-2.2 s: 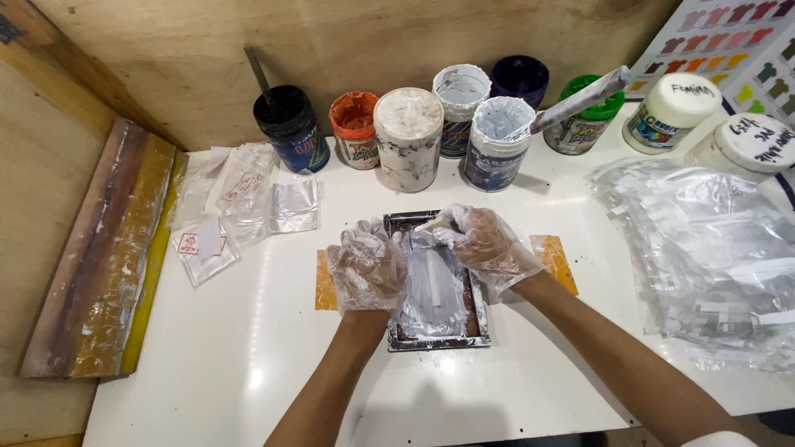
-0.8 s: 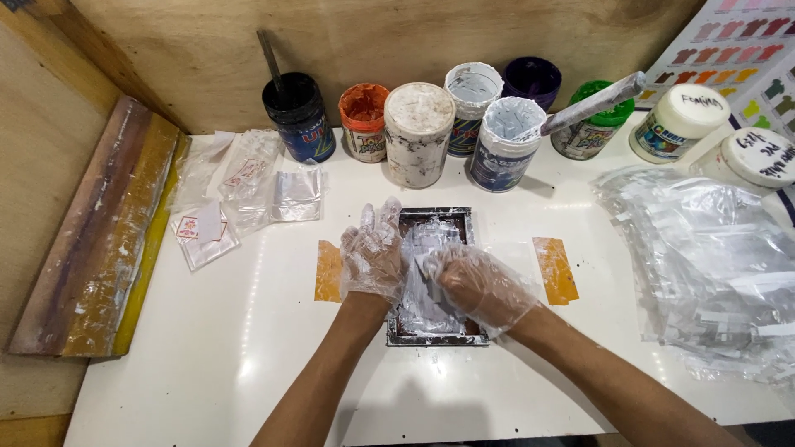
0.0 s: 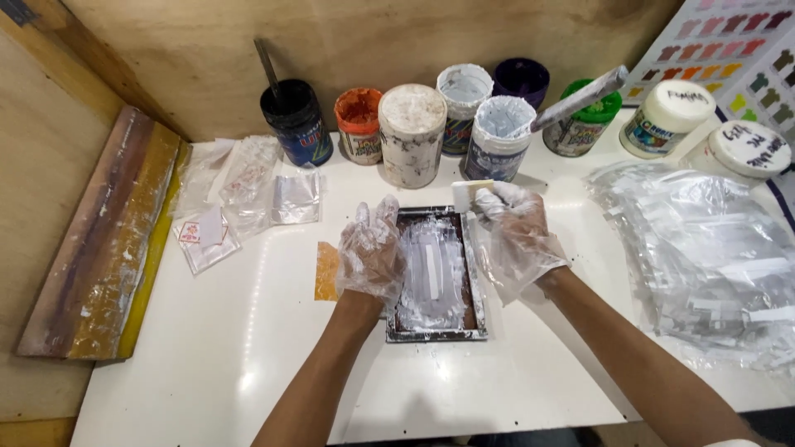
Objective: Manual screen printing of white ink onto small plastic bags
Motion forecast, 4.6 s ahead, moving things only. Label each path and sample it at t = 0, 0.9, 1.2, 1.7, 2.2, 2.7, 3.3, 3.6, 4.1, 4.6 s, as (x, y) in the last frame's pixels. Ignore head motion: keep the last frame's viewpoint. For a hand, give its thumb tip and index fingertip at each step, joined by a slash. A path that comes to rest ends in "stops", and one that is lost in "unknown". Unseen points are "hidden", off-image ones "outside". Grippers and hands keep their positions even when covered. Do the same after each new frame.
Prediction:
small black screen printing frame: (434, 274) (435, 271) (436, 271) (370, 228) (350, 222) (444, 255) (485, 265) (483, 270) (483, 274) (485, 278)
small squeegee: (472, 195) (488, 192) (483, 196) (484, 193) (500, 185) (533, 175) (518, 184) (527, 185) (524, 193) (517, 202)
left hand: (394, 247)/(391, 206) (379, 231)/(364, 208) (402, 265)/(396, 239) (349, 250)/(344, 227) (335, 249)/(332, 227) (406, 252)/(398, 231) (445, 253)/(435, 234) (443, 255)/(434, 237) (447, 256)/(438, 241) (421, 242)/(457, 238)
right hand: (478, 192)/(472, 185) (492, 187)/(496, 192) (486, 190)/(487, 190) (487, 193)/(489, 191) (507, 181)/(503, 183) (546, 170)/(549, 175) (521, 172)/(522, 173) (521, 168)/(520, 183) (523, 175)/(521, 184) (520, 191)/(509, 185)

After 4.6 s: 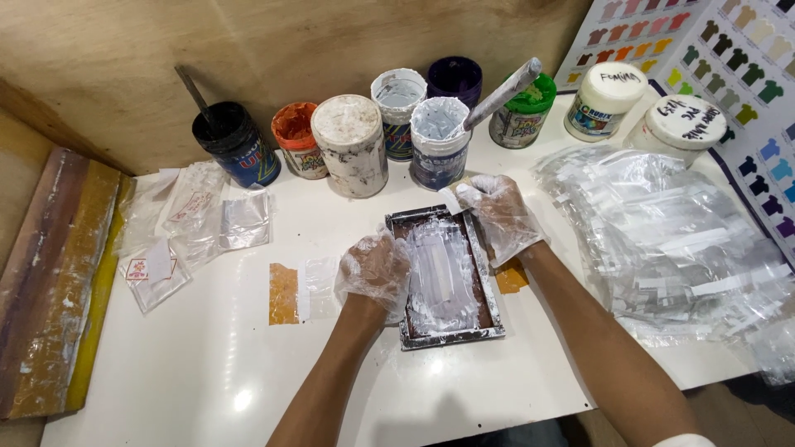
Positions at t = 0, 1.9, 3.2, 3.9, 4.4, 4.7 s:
small squeegee: (456, 197) (420, 230) (450, 298) (437, 211) stops
small clear plastic bag: (320, 287) (320, 287) (320, 287) (320, 287) (320, 287) (375, 276)
left hand: (376, 247)/(412, 239) (402, 258)/(402, 253) (406, 262)/(396, 255) (402, 256)/(384, 233) (364, 245)/(358, 228) (377, 254)/(350, 217)
right hand: (456, 187)/(448, 181) (455, 213)/(452, 222) (453, 289)/(449, 306) (456, 219)/(456, 224) (481, 201)/(471, 199) (460, 228)/(481, 236)

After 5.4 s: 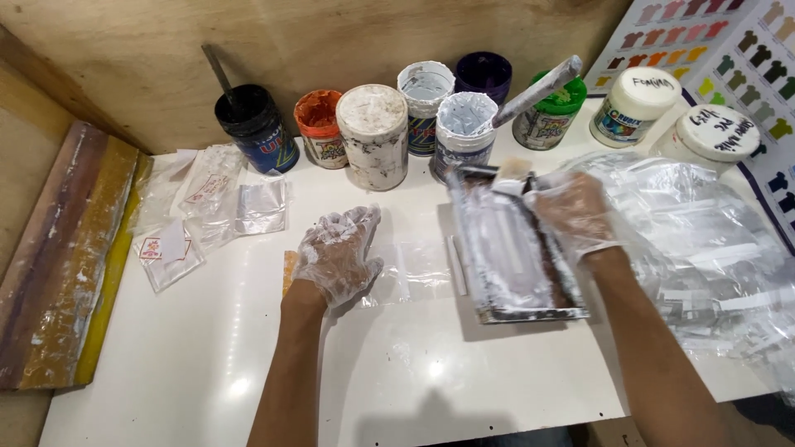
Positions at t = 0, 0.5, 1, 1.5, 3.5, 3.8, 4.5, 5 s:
small black screen printing frame: (513, 245) (538, 234) (499, 257) (526, 236) (452, 262) (447, 266) stops
small squeegee: (512, 178) (539, 163) (497, 187) (528, 167) (452, 198) stops
small clear plastic bag: (407, 271) (407, 269) (396, 267) (399, 266) (332, 277) stops
left hand: (393, 263)/(373, 218) (388, 262)/(371, 217) (384, 245)/(363, 219) (358, 219)/(346, 214) (368, 236)/(378, 226) (413, 252)/(390, 241) (412, 237)/(399, 229) (371, 252)/(379, 252)
right hand: (527, 193)/(531, 192) (561, 183)/(566, 176) (526, 210)/(528, 201) (552, 189)/(555, 180) (489, 217)/(492, 218) (488, 217)/(490, 218) (468, 220)/(474, 221) (492, 182)/(484, 183)

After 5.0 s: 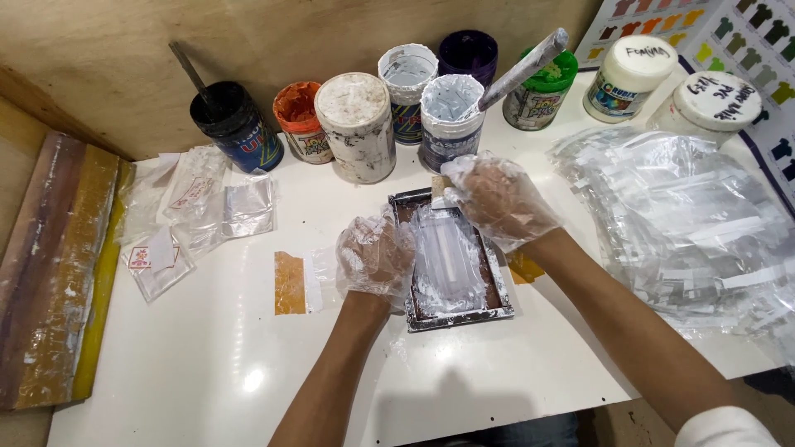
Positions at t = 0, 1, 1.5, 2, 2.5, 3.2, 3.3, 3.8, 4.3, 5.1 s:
small black screen printing frame: (448, 257) (446, 261) (447, 262) (445, 260) (448, 254) (446, 255) (447, 257) (471, 244) (544, 214) (448, 371)
small squeegee: (443, 191) (436, 203) (434, 210) (431, 241) (455, 211) (443, 195) (443, 195) (467, 180) (530, 142) (383, 331)
small clear plastic bag: (324, 277) (324, 277) (324, 277) (324, 277) (324, 277) (324, 277) (324, 277) (408, 264) (419, 257) (420, 245)
left hand: (367, 244)/(375, 244) (377, 238)/(381, 241) (402, 250)/(406, 246) (399, 257)/(394, 246) (401, 252)/(388, 230) (351, 229)/(351, 209) (338, 233)/(366, 212) (399, 254)/(389, 217) (389, 241)/(387, 210) (377, 233)/(371, 215)
right hand: (483, 166)/(474, 167) (435, 206)/(437, 191) (426, 209)/(429, 194) (432, 235)/(430, 255) (464, 210)/(448, 220) (462, 200)/(476, 201) (472, 208)/(479, 209) (482, 187)/(492, 190) (554, 159)/(555, 158) (416, 323)/(425, 307)

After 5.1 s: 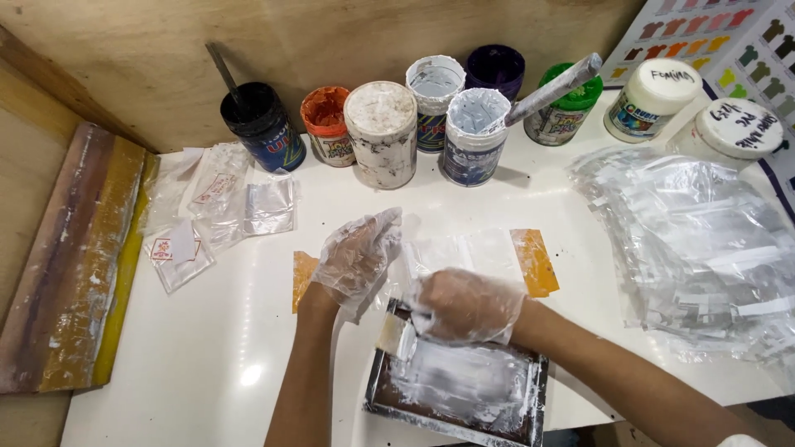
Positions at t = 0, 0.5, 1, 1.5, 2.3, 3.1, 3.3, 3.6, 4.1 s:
small clear plastic bag: (441, 256) (425, 255) (418, 270) (425, 269) (426, 269) (413, 251) (452, 231) (505, 235) (610, 195)
left hand: (399, 242)/(392, 222) (367, 201)/(380, 202) (363, 220)/(352, 214) (397, 250)/(391, 239) (397, 246)/(388, 245) (409, 201)/(405, 182) (434, 174)/(423, 154) (496, 186)/(478, 161) (550, 218)/(528, 176)
right hand: (429, 330)/(438, 315) (416, 329)/(390, 294) (485, 201)/(463, 201) (498, 177)/(473, 184) (491, 181)/(473, 193) (520, 249)/(471, 291) (539, 231)/(463, 263) (607, 200)/(492, 174) (687, 149)/(611, 116)

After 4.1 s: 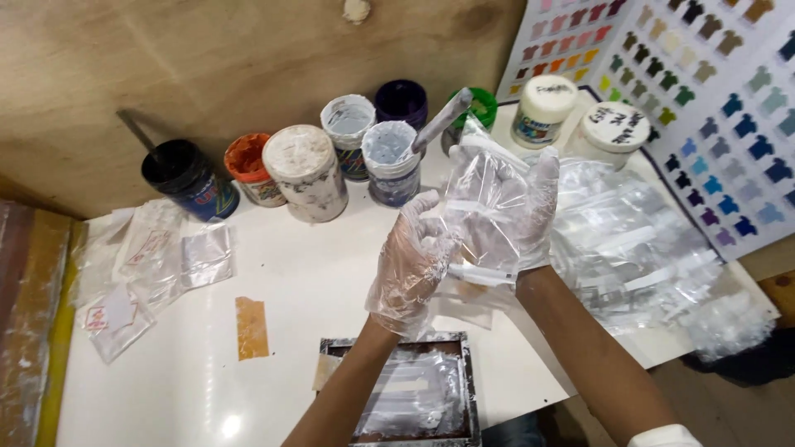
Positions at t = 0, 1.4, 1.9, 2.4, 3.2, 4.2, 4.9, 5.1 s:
small clear plastic bag: (482, 211) (613, 202) (600, 213) (592, 234) stops
white ink-covered stirring stick: (441, 120) (441, 120) (441, 120) (441, 120) (441, 120) (441, 120) (429, 153) (419, 155)
left hand: (450, 234)/(430, 197) (623, 243)/(616, 229) (577, 245)/(603, 270) (635, 317)/(568, 288) (630, 305)/(586, 255) (534, 225)/(515, 214) (426, 256)/(431, 249) (372, 242)/(381, 248)
right hand: (541, 163)/(474, 144) (585, 118)/(572, 106) (551, 129)/(549, 109) (554, 124)/(562, 88) (603, 51)/(591, 64) (567, 112)/(525, 81) (479, 169)/(473, 151) (446, 187)/(437, 216)

